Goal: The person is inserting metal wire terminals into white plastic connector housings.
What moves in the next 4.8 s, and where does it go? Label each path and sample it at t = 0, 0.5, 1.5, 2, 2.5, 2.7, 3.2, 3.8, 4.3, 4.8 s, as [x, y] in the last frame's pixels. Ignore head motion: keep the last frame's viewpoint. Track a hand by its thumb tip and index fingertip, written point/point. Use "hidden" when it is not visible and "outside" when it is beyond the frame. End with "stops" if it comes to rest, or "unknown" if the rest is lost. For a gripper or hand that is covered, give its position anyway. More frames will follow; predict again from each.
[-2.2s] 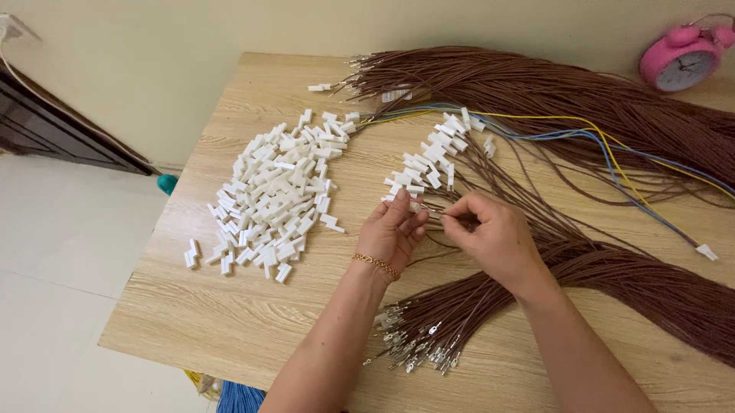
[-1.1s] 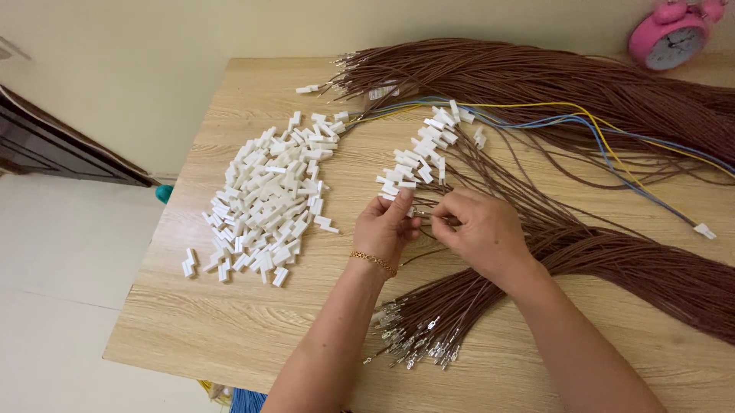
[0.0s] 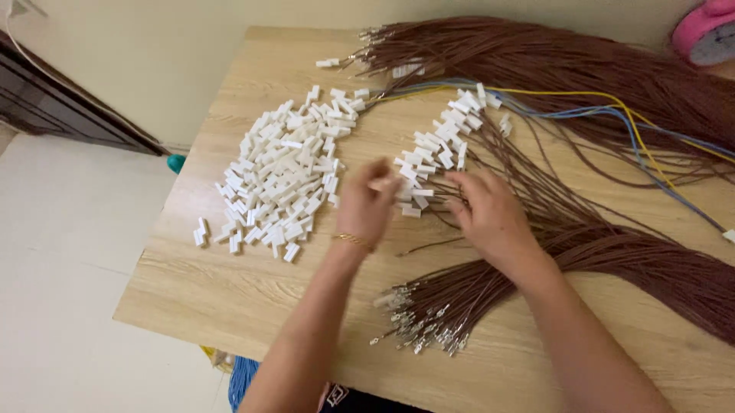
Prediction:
white plastic connector housing: [333, 200] [340, 196] [401, 182] [401, 178] [406, 187] [407, 187] [410, 191] [420, 194] [404, 207] [404, 207]
brown wire with metal terminal: [434, 243] [424, 234] [447, 188] [446, 190] [444, 194] [444, 194] [444, 195] [439, 196] [433, 208] [433, 208]
left hand: [398, 179]/[391, 168] [343, 196]/[341, 183] [393, 178]/[397, 174] [389, 173]/[396, 167] [397, 171]/[400, 180] [398, 171]/[402, 179] [402, 175]/[407, 181] [417, 176]/[419, 186] [344, 162]/[334, 148] [342, 190]/[328, 186]
right hand: [446, 202]/[448, 186] [425, 243]/[432, 230] [450, 193]/[449, 185] [448, 196]/[453, 191] [444, 203]/[450, 196] [444, 203]/[449, 196] [442, 203]/[450, 198] [437, 204]/[442, 201] [435, 288]/[431, 264] [455, 255]/[455, 248]

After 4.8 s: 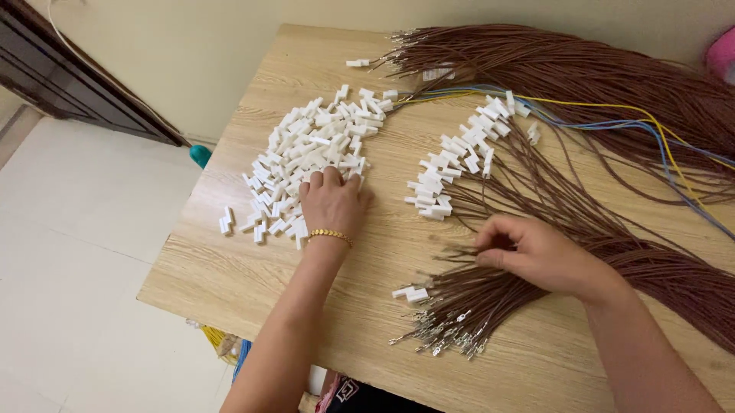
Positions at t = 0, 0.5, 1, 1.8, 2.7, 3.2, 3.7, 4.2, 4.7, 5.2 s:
white plastic connector housing: hidden hidden [435, 199] [445, 189] [440, 195] [451, 200] [431, 217] [431, 217] hidden hidden
few brown wires with metal terminals: [474, 251] [469, 224] [467, 199] [473, 197] [475, 200] [475, 203] [488, 189] [476, 200] stops
white plastic connector housing: hidden hidden [346, 207] [346, 207] [346, 207] [346, 207] [377, 207] [411, 206] [448, 205] [456, 207]
left hand: [367, 191]/[354, 186] [378, 203]/[376, 198] [422, 191]/[432, 174] [433, 201]/[442, 180] [422, 182]/[434, 175] [437, 189]/[444, 182] [403, 189]/[392, 169] [356, 210]/[354, 205] [429, 206]/[435, 198] [435, 202]/[445, 198]
right hand: [479, 260]/[479, 254] [474, 232]/[468, 227] [471, 207]/[467, 201] [478, 204]/[477, 200] [476, 208]/[481, 204] [473, 209]/[478, 207] [486, 193]/[479, 185] [473, 209]/[472, 205] [466, 211]/[463, 201] [474, 205]/[472, 200]

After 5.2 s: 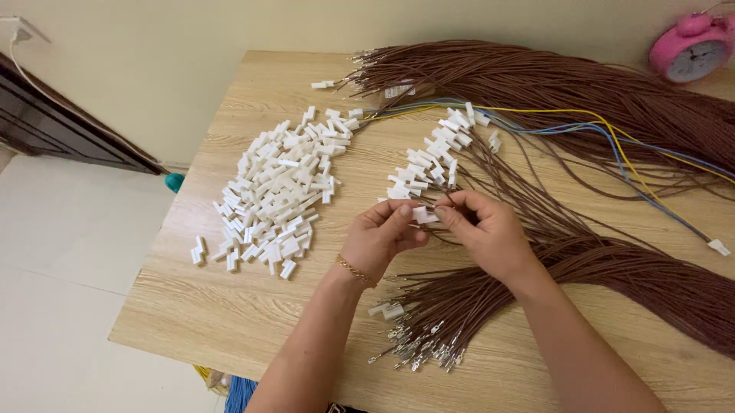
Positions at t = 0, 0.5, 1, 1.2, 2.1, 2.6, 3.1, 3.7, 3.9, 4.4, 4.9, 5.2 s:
few brown wires with metal terminals: [441, 205] [445, 205] [437, 211] [438, 210] [441, 218] [441, 212] [441, 211] [453, 193] [453, 189] [432, 202] [429, 208] [430, 207]
white plastic connector housing: [424, 215] [433, 209] [405, 205] [408, 205] [415, 210] [420, 210] [421, 207] [405, 252] stops
left hand: [406, 211]/[415, 207] [426, 216]/[431, 208] [400, 202]/[407, 200] [402, 202]/[408, 200] [405, 202]/[417, 204] [413, 205]/[421, 208] [415, 202]/[416, 204] [364, 201]/[345, 185] [335, 200]/[329, 191] [350, 209]/[346, 197] [364, 220]/[365, 207] [363, 213]/[354, 204]
right hand: [441, 212]/[441, 207] [443, 211]/[440, 205] [438, 218]/[445, 214] [438, 217]/[445, 214] [439, 222]/[447, 215] [437, 219]/[449, 214] [439, 218]/[445, 213] [457, 196]/[450, 186] [454, 196]/[449, 176] [436, 212]/[431, 198] [432, 218]/[433, 205] [434, 217]/[433, 207]

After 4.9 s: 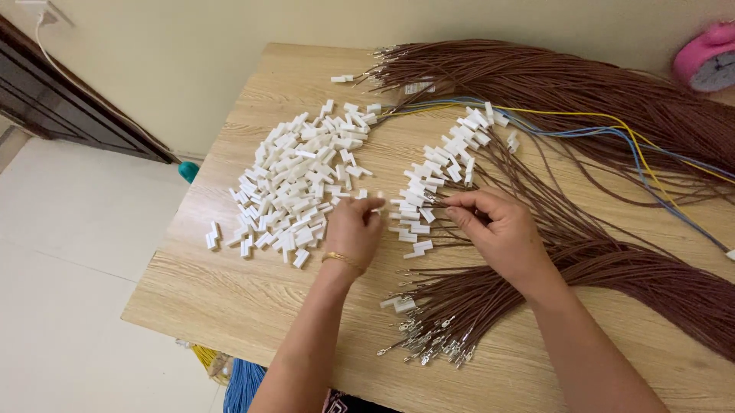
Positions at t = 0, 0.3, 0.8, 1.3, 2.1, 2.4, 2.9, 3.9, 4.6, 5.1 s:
white plastic connector housing: [377, 203] [370, 197] [373, 201] [419, 197] [428, 204] [435, 208] [435, 208] [404, 231] [404, 231] hidden
few brown wires with metal terminals: hidden hidden hidden hidden hidden hidden hidden [431, 264] [447, 229] [455, 202]
white plastic connector housing: hidden hidden hidden hidden hidden hidden hidden hidden [386, 186] [413, 199]
left hand: [379, 215]/[380, 202] [378, 208]/[369, 199] [374, 209]/[366, 196] [409, 189]/[411, 191] [419, 196]/[420, 199] [427, 200]/[427, 201] [428, 202]/[428, 204] [368, 191]/[353, 190] [391, 194]/[389, 178] [407, 190]/[407, 187]
right hand: [449, 214]/[451, 202] [451, 214]/[450, 203] [450, 215]/[451, 207] [453, 215]/[459, 212] [454, 216]/[463, 213] [450, 217]/[460, 216] [448, 216]/[458, 213] [433, 274]/[435, 262] [448, 240]/[450, 235] [458, 212]/[457, 207]

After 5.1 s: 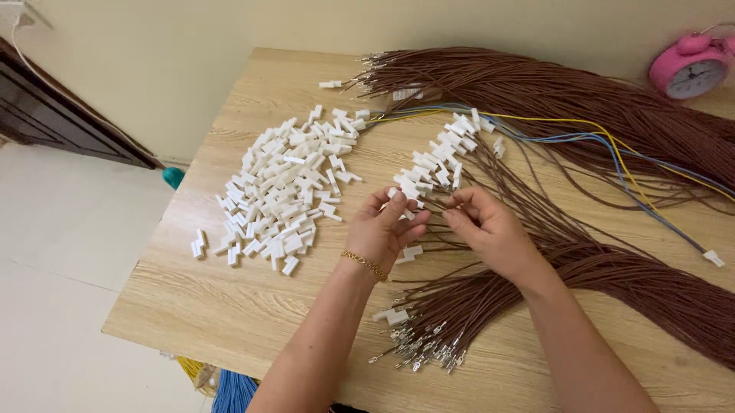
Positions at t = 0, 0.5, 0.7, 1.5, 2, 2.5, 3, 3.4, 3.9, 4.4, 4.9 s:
white plastic connector housing: [404, 203] [410, 207] [410, 206] [413, 201] [408, 194] [413, 197] [408, 198] [407, 192] [416, 205] [415, 211] [418, 214]
left hand: [398, 194]/[398, 191] [409, 202]/[408, 187] [406, 200]/[407, 188] [414, 205]/[416, 195] [411, 205]/[410, 189] [403, 201]/[406, 190] [411, 204]/[413, 188] [413, 198]/[407, 185] [415, 198]/[420, 199] [412, 201]/[414, 205] [415, 202]/[415, 204]
right hand: [448, 216]/[448, 211] [445, 215]/[442, 207] [449, 215]/[449, 210] [453, 211]/[452, 207] [454, 212]/[452, 206] [454, 212]/[452, 208] [451, 218]/[450, 212] [450, 219]/[451, 216] [449, 221]/[457, 221] [447, 221]/[458, 226] [447, 221]/[454, 219]

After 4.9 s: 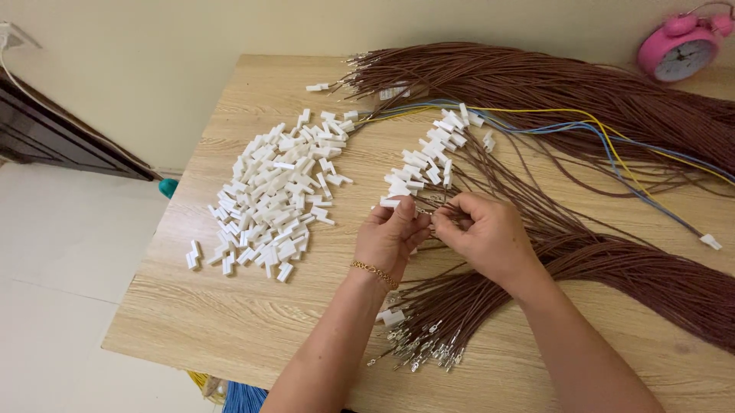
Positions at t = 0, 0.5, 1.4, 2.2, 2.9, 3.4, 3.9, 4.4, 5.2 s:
few brown wires with metal terminals: [435, 213] [437, 210] [444, 194] [436, 197] [434, 205] [436, 206] [434, 209] [430, 205] [429, 203]
white plastic connector housing: [338, 179] [338, 179] hidden [389, 190] [398, 195] [399, 196] [413, 207] [414, 205] hidden
left hand: [406, 200]/[406, 201] [406, 201]/[423, 196] [385, 176]/[378, 169] [376, 186]/[386, 173] [395, 199]/[387, 171] [396, 199]/[389, 176] [410, 207]/[400, 182] [406, 198]/[398, 171] [374, 192]/[382, 178]
right hand: [436, 218]/[445, 215] [433, 217]/[441, 219] [444, 205]/[443, 201] [440, 204]/[439, 201] [436, 212]/[442, 211] [439, 213]/[443, 213] [434, 214]/[446, 213] [436, 207]/[435, 203] [433, 211]/[433, 202]

